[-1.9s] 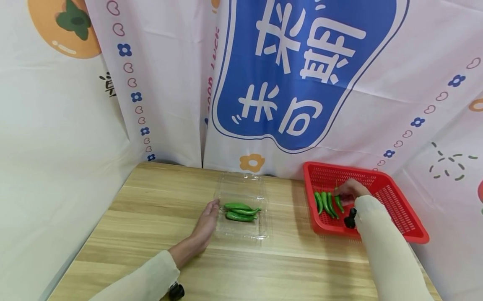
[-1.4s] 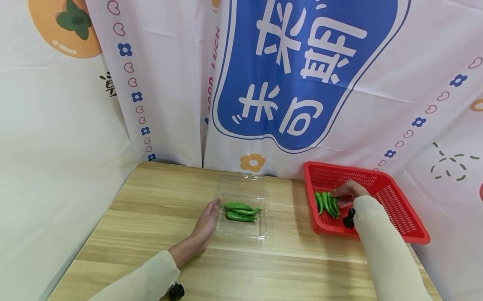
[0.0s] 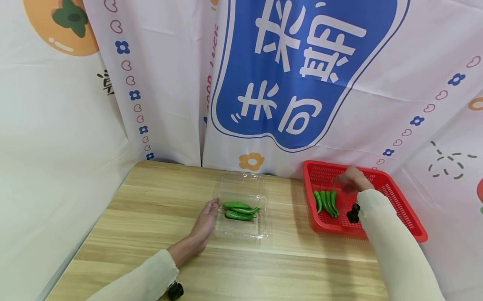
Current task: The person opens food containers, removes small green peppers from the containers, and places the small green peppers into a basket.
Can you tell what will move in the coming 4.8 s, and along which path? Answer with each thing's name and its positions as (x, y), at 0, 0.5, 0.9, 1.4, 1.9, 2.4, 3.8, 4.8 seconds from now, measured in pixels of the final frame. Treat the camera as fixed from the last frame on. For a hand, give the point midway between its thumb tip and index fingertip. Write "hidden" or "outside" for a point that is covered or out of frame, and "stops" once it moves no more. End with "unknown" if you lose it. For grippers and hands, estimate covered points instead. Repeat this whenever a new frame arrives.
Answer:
right hand: (328, 183) (327, 174) (319, 172) (297, 170) (278, 180) (260, 190) (234, 213) (232, 220)

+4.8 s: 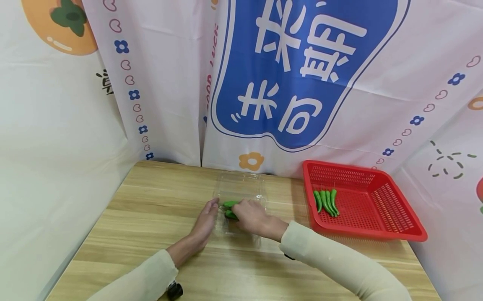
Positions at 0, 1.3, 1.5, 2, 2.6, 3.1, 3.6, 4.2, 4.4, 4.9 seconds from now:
small dark green pepper: (232, 216) (232, 220) (231, 220) (230, 218) (234, 210) (237, 208) (243, 199) (254, 190) (259, 187) (269, 181)
right hand: (232, 220) (231, 221) (229, 221) (230, 221) (235, 217) (236, 213) (240, 205) (251, 196) (255, 193) (265, 188)

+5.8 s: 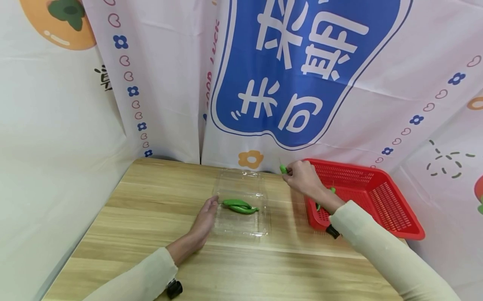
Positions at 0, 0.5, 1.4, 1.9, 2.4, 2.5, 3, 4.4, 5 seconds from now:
small dark green pepper: (285, 171) (298, 165) (334, 177) (342, 187) (348, 196) (347, 197) (343, 200) (337, 200) (337, 200)
right hand: (279, 178) (295, 173) (329, 172) unknown

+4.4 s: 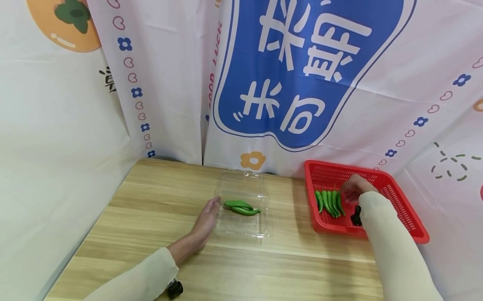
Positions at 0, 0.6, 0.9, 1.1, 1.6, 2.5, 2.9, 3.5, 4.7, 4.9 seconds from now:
right hand: (333, 192) (336, 182) (330, 177) (325, 175) (308, 174) (272, 183) (259, 191) (246, 202) (235, 215) (235, 216)

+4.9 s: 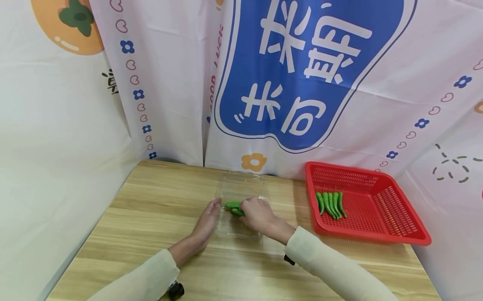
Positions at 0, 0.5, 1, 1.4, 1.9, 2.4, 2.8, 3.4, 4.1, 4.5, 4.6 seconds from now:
small curved green pepper: (239, 213) (237, 215) (235, 217) (235, 217) (237, 216) (240, 214) (241, 213) (250, 219) (262, 207) (272, 198) (274, 196)
small tapered green pepper: (235, 205) (235, 205) (232, 211) (231, 212) (233, 210) (231, 211) (231, 212) (238, 221) (243, 218) stops
right hand: (236, 217) (236, 218) (235, 220) (236, 219) (235, 219) (235, 219) (238, 218) (247, 222) (251, 209) (258, 198) (260, 194)

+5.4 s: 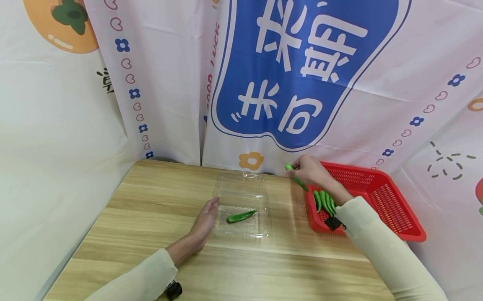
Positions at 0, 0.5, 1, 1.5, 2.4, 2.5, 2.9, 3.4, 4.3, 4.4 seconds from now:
small curved green pepper: (297, 179) (312, 175) (326, 174) (337, 175) (348, 184) (349, 186) (350, 192) (348, 196) (345, 200) (345, 201)
right hand: (283, 176) (300, 171) (314, 171) (326, 173) (339, 180) (339, 181) (341, 185) (338, 186) (335, 191) (335, 193)

